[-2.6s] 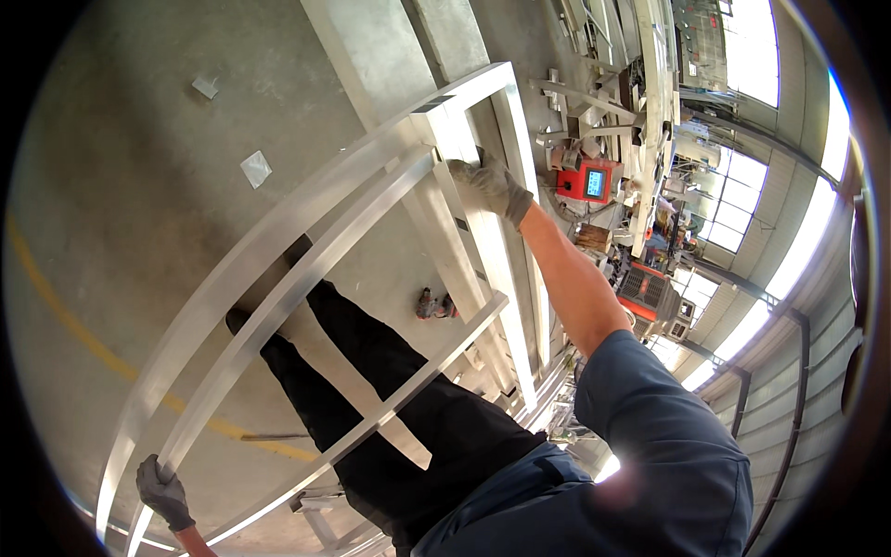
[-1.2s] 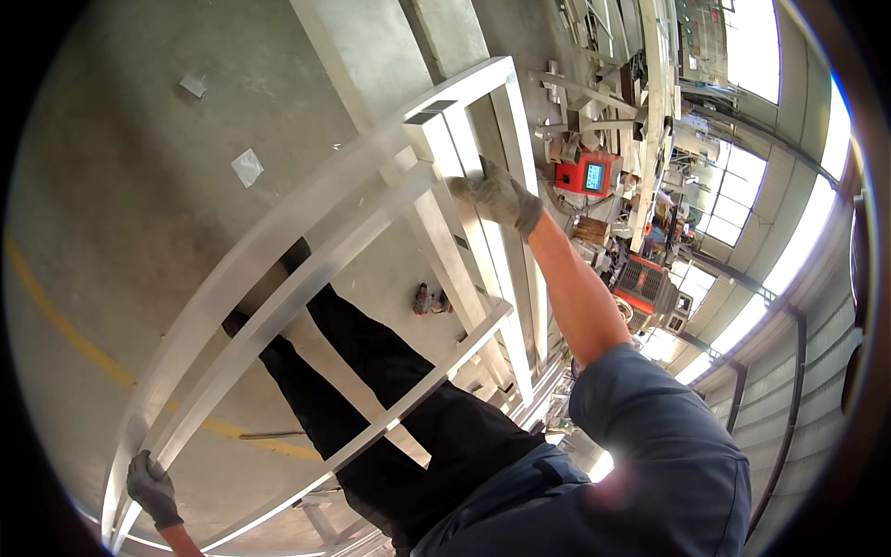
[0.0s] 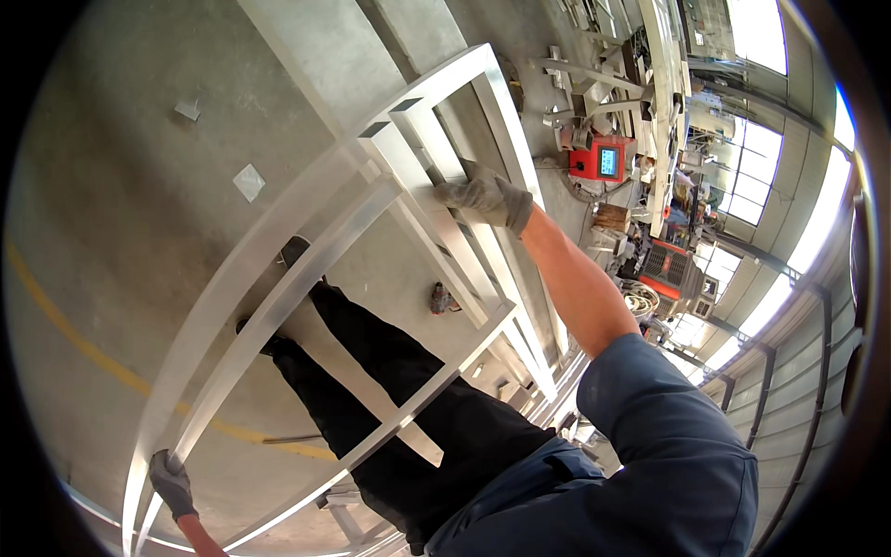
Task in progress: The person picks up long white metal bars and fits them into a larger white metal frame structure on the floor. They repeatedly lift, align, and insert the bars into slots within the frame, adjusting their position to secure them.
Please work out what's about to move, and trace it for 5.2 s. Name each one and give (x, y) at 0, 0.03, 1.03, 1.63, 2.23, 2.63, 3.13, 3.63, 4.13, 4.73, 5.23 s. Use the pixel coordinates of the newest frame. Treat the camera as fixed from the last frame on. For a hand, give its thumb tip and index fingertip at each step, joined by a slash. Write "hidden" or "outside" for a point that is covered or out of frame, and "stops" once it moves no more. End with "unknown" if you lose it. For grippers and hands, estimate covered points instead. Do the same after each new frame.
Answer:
long white metal bar: (237, 359) (238, 360) (256, 371) (255, 364) (242, 365) (242, 363) (235, 361) (235, 361) (234, 366) (192, 410) (211, 388)
slotted white metal post: (462, 265) (462, 265) (462, 265) (462, 265) (462, 265) (462, 265) (462, 265) (475, 249) (470, 254) (479, 261) (460, 276)
slotted white metal post: (494, 258) (494, 258) (510, 244) (510, 238) (498, 240) (497, 240) (497, 237) (503, 241) (492, 246) (515, 221) (487, 250)
left hand: (175, 466)/(165, 452) (174, 466)/(165, 452) (180, 480)/(177, 477) (184, 474)/(178, 463) (177, 476)/(170, 465) (179, 466)/(175, 459) (153, 452)/(157, 460) (160, 456)/(165, 459) (177, 453)/(160, 446) (158, 445)/(162, 428) (151, 468)/(143, 457)
right hand: (430, 197)/(430, 168) (432, 197)/(431, 169) (456, 178)/(450, 167) (454, 184)/(450, 168) (458, 158)/(441, 162) (454, 161)/(446, 171) (458, 167)/(447, 171) (454, 193)/(448, 171) (435, 197)/(451, 153) (500, 172)/(510, 148) (426, 231)/(461, 178)

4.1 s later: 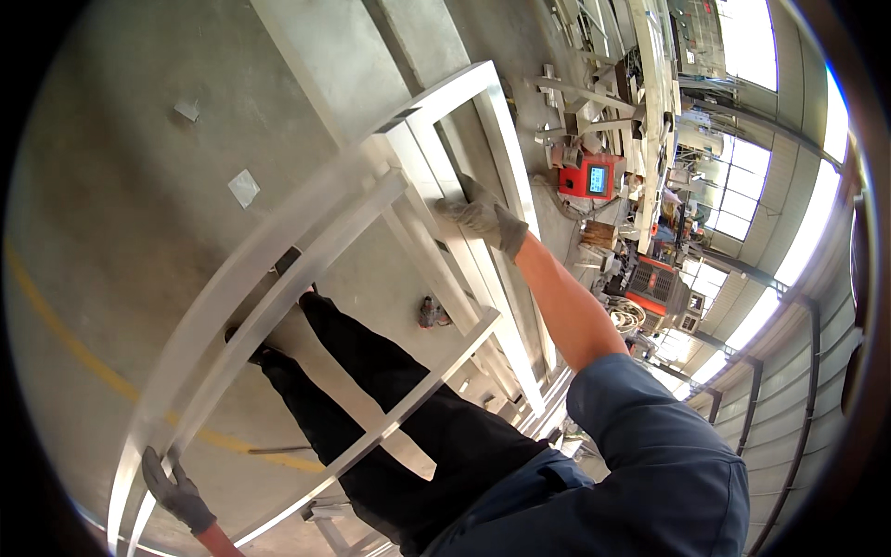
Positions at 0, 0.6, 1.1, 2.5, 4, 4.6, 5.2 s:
long white metal bar: (223, 373) (191, 396) (200, 392) (219, 372) (178, 371) stops
long white metal bar: (345, 462) (345, 462) (345, 462) (345, 462) (306, 457) (258, 473) (246, 442)
slotted white metal post: (466, 265) (480, 261) (463, 277) (417, 261) (456, 312) stops
slotted white metal post: (483, 260) (507, 233) (480, 261) (430, 251) (467, 301) stops
left hand: (162, 459)/(145, 451) (143, 449)/(147, 433) (136, 472)/(128, 460) (184, 422)/(198, 397) (303, 485)/(281, 471) (228, 503)/(216, 490) (220, 472)/(210, 458)
right hand: (429, 211)/(445, 168) (491, 188)/(502, 165) (420, 244)/(455, 193) (408, 274)/(435, 207) (442, 378)/(438, 366) (345, 333)/(339, 332) (349, 307)/(345, 311)

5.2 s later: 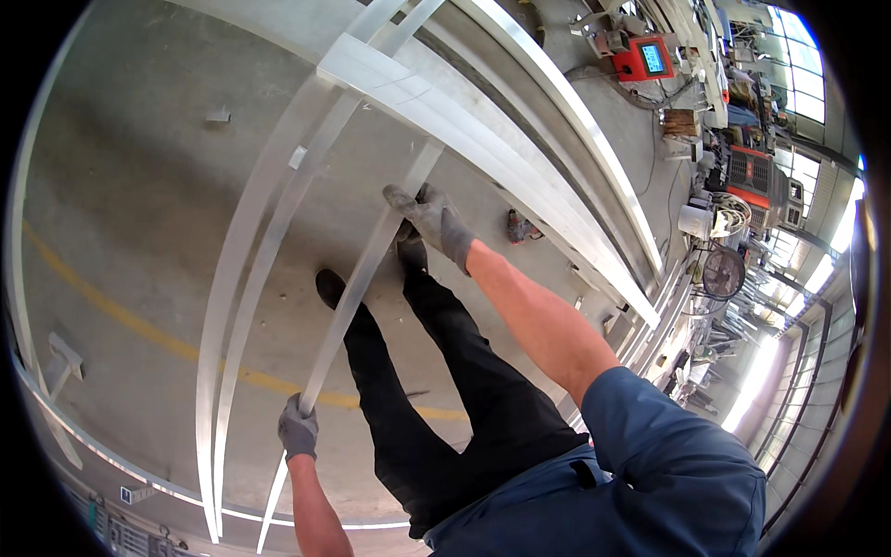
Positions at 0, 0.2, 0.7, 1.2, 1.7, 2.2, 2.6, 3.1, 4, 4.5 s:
long white metal bar: (323, 362) (324, 360) (327, 353) (330, 345) (335, 340) (322, 328) (330, 320) (332, 326) (345, 314) (337, 287)
slotted white metal post: (508, 178) (508, 178) (485, 155) (486, 154) (485, 156) (487, 158) (482, 153) (488, 153) (500, 163) (477, 181)
slotted white metal post: (518, 166) (518, 166) (493, 142) (495, 138) (493, 142) (495, 143) (490, 141) (496, 140) (508, 149) (485, 168)
left hand: (309, 407)/(300, 395) (309, 402)/(299, 391) (308, 399)/(295, 387) (310, 396)/(296, 384) (318, 387)/(303, 378) (310, 369)/(295, 359) (318, 362)/(305, 349) (323, 361)/(302, 344) (312, 382)/(299, 367) (314, 368)/(287, 348)
right hand: (387, 189)/(397, 205) (395, 178)/(403, 193) (473, 171)/(491, 122) (469, 168)/(490, 125) (468, 164)/(483, 125) (467, 166)/(484, 127) (468, 168)/(488, 126) (473, 168)/(493, 128) (492, 132)/(482, 135) (492, 141)/(492, 128)

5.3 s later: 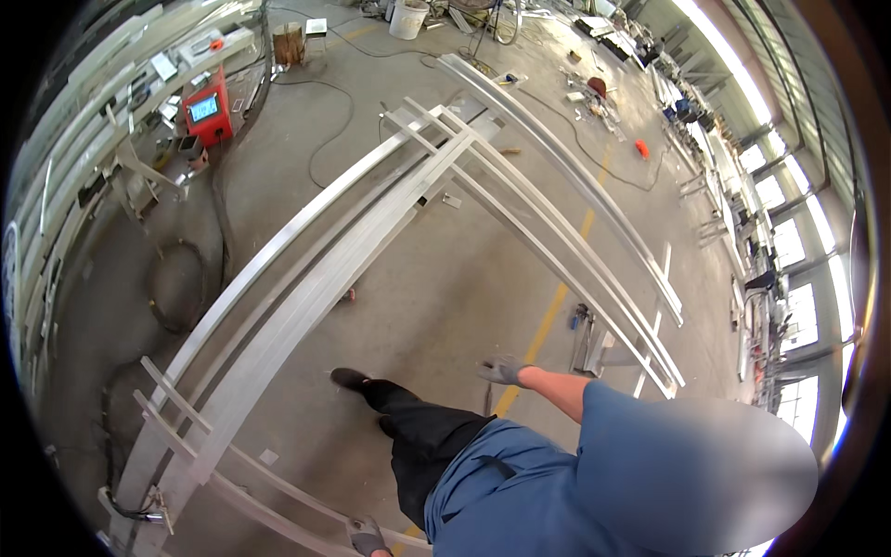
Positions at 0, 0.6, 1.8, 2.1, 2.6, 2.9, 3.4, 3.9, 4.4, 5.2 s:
long white metal bar: hidden hidden (559, 174) (553, 174) (546, 178) (545, 179) (553, 214) (543, 259) (586, 277) (622, 180)
long white metal bar: hidden hidden (562, 170) (556, 172) (551, 175) (549, 178) (553, 211) (544, 254) (588, 275) (624, 183)
left hand: (370, 517)/(355, 517) (411, 444)/(393, 445) (505, 282)/(475, 288) (515, 315)/(485, 333) (526, 302)/(498, 320) (531, 287)/(507, 303) (556, 208)/(539, 194) (563, 266)/(559, 265) (576, 283)/(570, 277) (629, 192)/(623, 175)
right hand: (478, 372)/(483, 368) (549, 348)/(546, 350) (577, 205)/(586, 191) (564, 199)/(572, 182) (563, 202)/(568, 188) (573, 206)/(573, 198) (586, 242)/(574, 230) (596, 273)/(583, 262) (610, 272)/(601, 265) (663, 177)/(656, 163)

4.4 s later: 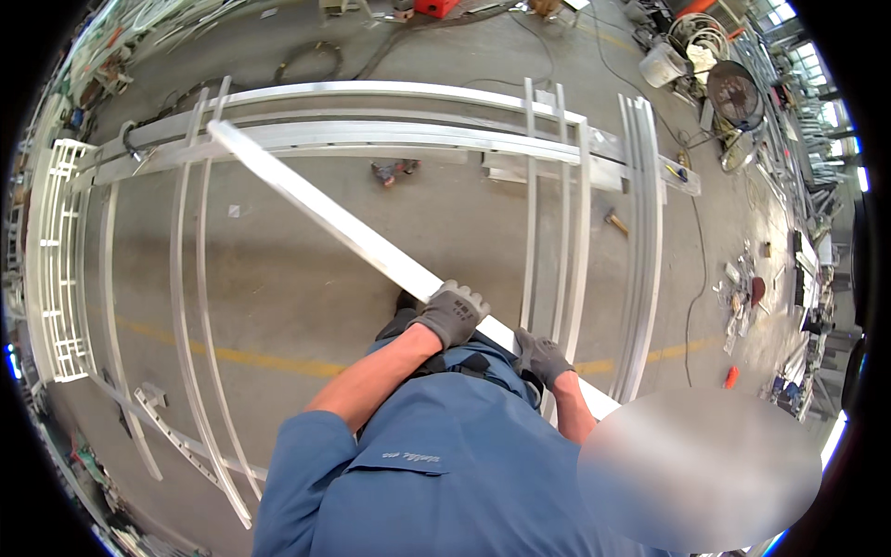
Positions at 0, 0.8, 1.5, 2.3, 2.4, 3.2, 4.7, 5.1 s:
long white metal bar: (487, 327) (596, 261) (201, 266) (380, 452) (374, 450) (286, 395) (268, 288) (249, 309)
long white metal bar: (493, 330) (592, 251) (219, 194) (385, 424) (383, 420) (330, 363) (371, 325) (382, 342)
left hand: (471, 318)/(475, 311) (581, 272)/(590, 242) unknown
right hand: (517, 358)/(523, 346) (659, 325)/(667, 300) (569, 285)/(572, 249) (465, 321)/(436, 293) (459, 312)/(433, 291) (361, 182)/(334, 179) (263, 199)/(272, 184) (234, 239)/(245, 223)

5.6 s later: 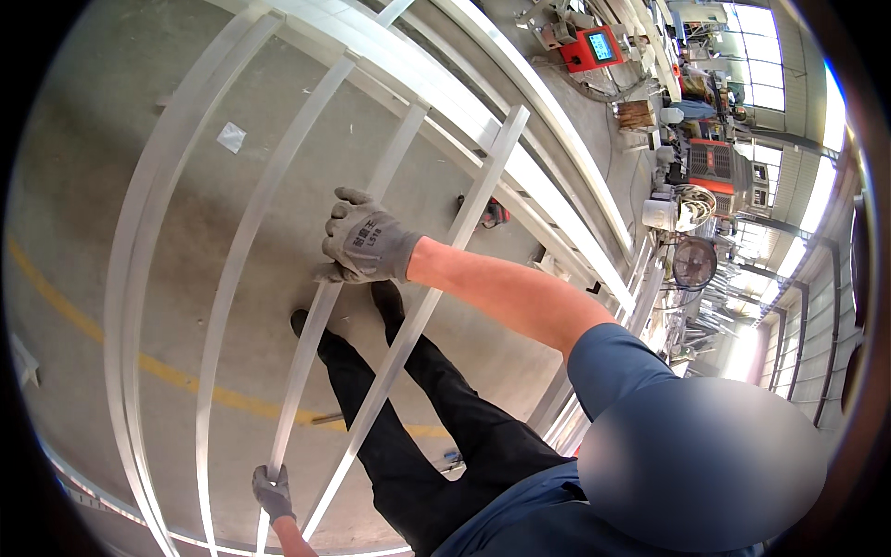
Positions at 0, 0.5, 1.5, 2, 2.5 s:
long white metal bar: (295, 387) (296, 384) (304, 348) (327, 286) (303, 325)
slotted white metal post: (473, 130) (473, 130) (457, 169) (456, 168) (476, 162)
slotted white metal post: (483, 118) (483, 118) (464, 154) (462, 152) (483, 148)
left hand: (282, 468)/(270, 471) (281, 464)/(267, 463) (264, 426)/(256, 422) (302, 345)/(287, 333) (390, 380)/(347, 361)
right hand: (320, 277)/(354, 253) (334, 256)/(362, 235) (449, 143)/(433, 128) (451, 145)/(435, 138) (520, 100)/(524, 95)

